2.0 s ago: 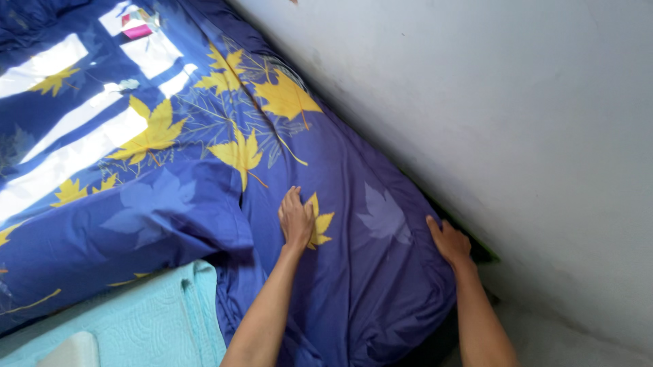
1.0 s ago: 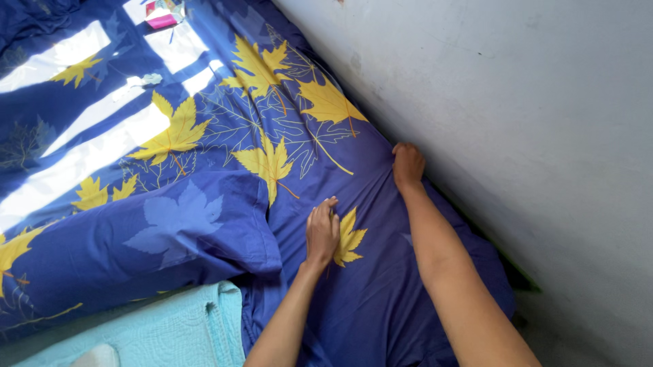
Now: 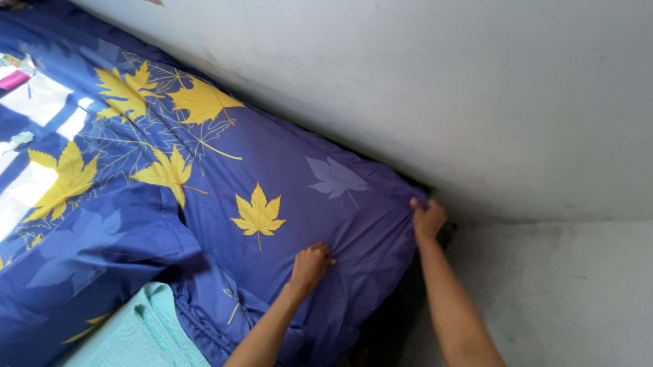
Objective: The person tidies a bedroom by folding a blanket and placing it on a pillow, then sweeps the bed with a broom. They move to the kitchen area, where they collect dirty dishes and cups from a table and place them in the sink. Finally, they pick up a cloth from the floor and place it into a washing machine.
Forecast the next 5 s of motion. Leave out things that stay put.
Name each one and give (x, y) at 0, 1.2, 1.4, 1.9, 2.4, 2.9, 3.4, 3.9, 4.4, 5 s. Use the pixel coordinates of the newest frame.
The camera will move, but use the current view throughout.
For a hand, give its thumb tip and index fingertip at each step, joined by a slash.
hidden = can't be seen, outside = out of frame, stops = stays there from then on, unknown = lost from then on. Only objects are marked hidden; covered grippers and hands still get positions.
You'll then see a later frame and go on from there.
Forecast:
blue leaf-print bedsheet: (225, 183) outside stops
blue leaf-print bolster: (82, 265) (82, 265) (82, 265) outside (103, 249) (268, 119) (153, 97) stops
light blue quilted blanket: (138, 336) (138, 336) (138, 336) (138, 336) (138, 336) (138, 336) (138, 336) outside (201, 314) (279, 251)
off-white contoured pillow: outside outside outside outside outside outside outside outside outside (164, 352)
folded blue leaf-print cover: hidden (225, 311) (225, 311) (225, 311) (225, 311) (225, 311) (225, 311) (274, 348) outside outside
left hand: (336, 260)/(329, 255) (178, 224)/(168, 215) (111, 263)/(86, 263) (56, 342)/outside (92, 286)/(103, 283) (272, 165)/(268, 158) (152, 297)/(139, 295) outside outside outside
right hand: (411, 201)/(424, 204) (216, 202)/(208, 187) (142, 238)/(124, 216) (77, 307)/(73, 283) (183, 253)/(165, 199) (277, 185)/(250, 144) (216, 235)/(219, 197) (218, 319)/(243, 296) (163, 261)/(157, 219) (284, 170)/(313, 98)

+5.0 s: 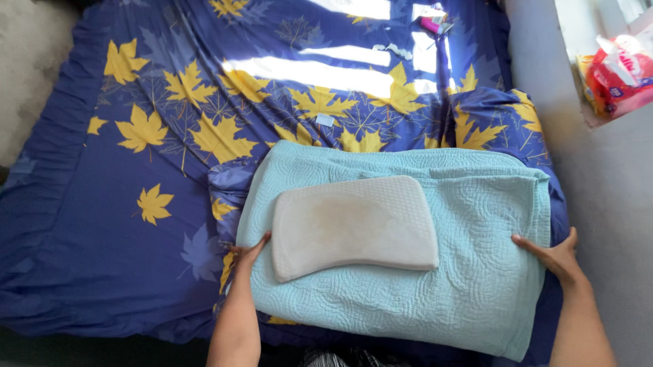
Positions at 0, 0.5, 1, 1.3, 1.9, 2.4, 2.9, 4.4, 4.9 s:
light blue quilted blanket: (398, 250) (383, 239) (410, 212) stops
off-white contoured pillow: (354, 226) (345, 223) (346, 207) stops
folded blue leaf-print cover: (230, 214) (227, 210) (228, 194) stops
small pink carton: (434, 24) (434, 24) (434, 24) (434, 24) (434, 24) (434, 24) (434, 24) (364, 81) (251, 170)
crumpled white paper strip: (393, 50) (393, 50) (393, 50) (393, 50) (393, 50) (393, 50) (438, 40) (386, 93) (282, 158)
left hand: (269, 231)/(239, 238) (267, 244)/(259, 245) (292, 178)/(282, 164) (320, 158)/(317, 146) (351, 119)/(348, 104) (374, 105)/(374, 94) (371, 107)/(371, 94) (322, 103)/(315, 94) (288, 184)/(262, 155)
right hand: (515, 243)/(576, 233) (514, 228)/(566, 207) (384, 186)/(396, 167) (350, 156)/(355, 141) (370, 107)/(369, 107) (393, 72)/(393, 70) (432, 48)/(455, 34) (380, 107)/(382, 105) (287, 167)/(277, 152)

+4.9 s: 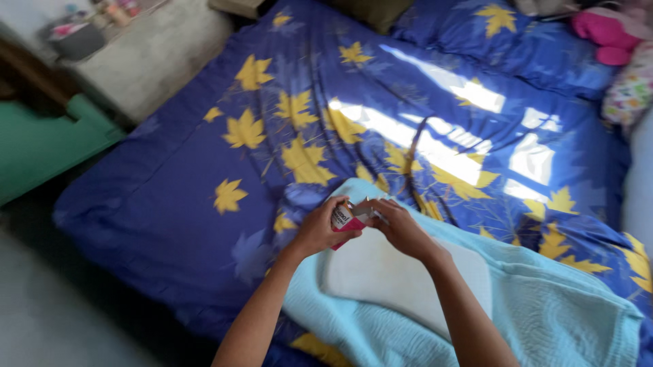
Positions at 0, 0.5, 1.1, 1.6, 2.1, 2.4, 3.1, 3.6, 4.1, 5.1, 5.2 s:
small pink carton: (349, 219) (65, 220) outside outside outside outside outside outside outside outside outside
crumpled white paper strip: (375, 216) (86, 216) outside outside outside outside hidden hidden hidden hidden hidden
small white paper square: hidden (185, 201) (35, 157) hidden hidden hidden hidden hidden hidden hidden hidden
mint green door: (46, 143) (46, 143) (46, 143) (46, 143) (46, 143) (46, 143) (46, 143) outside outside stops
left hand: (361, 236)/(346, 197) (157, 235)/(128, 202) (11, 208)/outside outside outside outside outside (26, 5)/outside (4, 19)/outside outside outside
right hand: (368, 221)/(364, 203) (174, 196)/(167, 199) (10, 156)/(12, 162) outside outside outside outside outside outside outside outside

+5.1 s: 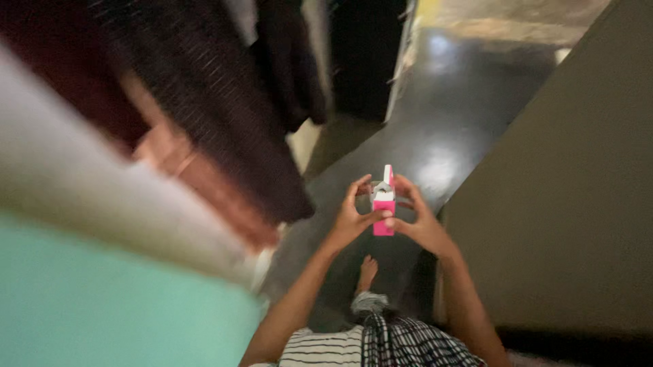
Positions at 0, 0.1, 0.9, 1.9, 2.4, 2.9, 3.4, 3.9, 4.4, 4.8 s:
small pink carton: (384, 209) (395, 174) outside outside outside outside outside hidden hidden hidden
left hand: (386, 214)/(370, 178) (400, 178)/(389, 150) outside outside outside outside outside outside outside outside
right hand: (385, 223)/(397, 176) (394, 186)/(403, 148) outside outside outside outside outside outside outside outside

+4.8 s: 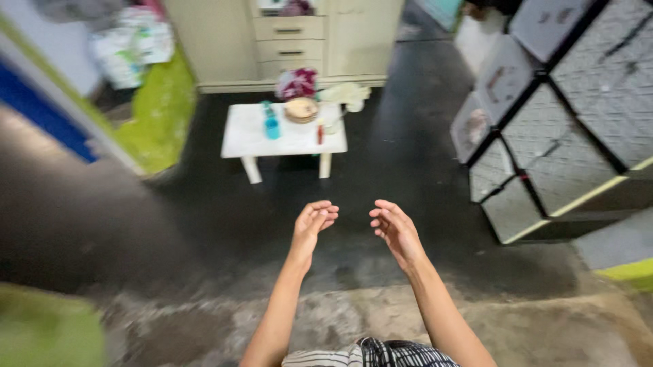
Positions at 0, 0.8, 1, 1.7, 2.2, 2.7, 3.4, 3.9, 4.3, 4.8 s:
left hand: (325, 210)/(330, 205) (407, 48)/(410, 52) (421, 27)/(423, 31) outside outside outside outside outside outside outside
right hand: (385, 211)/(377, 204) (454, 62)/(450, 59) (465, 45)/(461, 43) outside outside outside outside outside outside outside

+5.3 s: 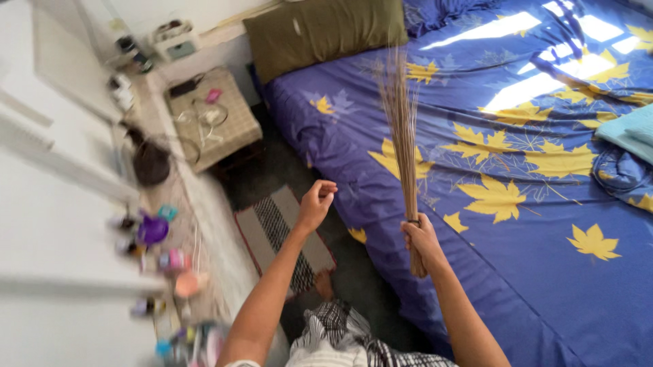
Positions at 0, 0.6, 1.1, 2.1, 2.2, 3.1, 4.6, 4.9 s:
blue leaf-print bedsheet: (500, 173) (500, 173) (434, 150) (503, 201) stops
stick hand broom: (405, 163) (409, 140) (440, 94) (365, 94) (381, 84) (440, 221) (498, 79) (529, 17)
left hand: (332, 193)/(334, 185) (358, 155)/(337, 145) (317, 172)/(313, 164) (347, 76)/(351, 71) (344, 76)/(349, 72) (399, 85)/(403, 87) (451, 72)/(469, 56) (446, 78)/(465, 71)
right hand: (404, 222)/(407, 220) (395, 177)/(397, 181) (428, 125)/(439, 117) (374, 146)/(382, 133) (371, 129)/(384, 115) (397, 181)/(403, 196) (453, 66)/(464, 73) (501, 59)/(503, 61)

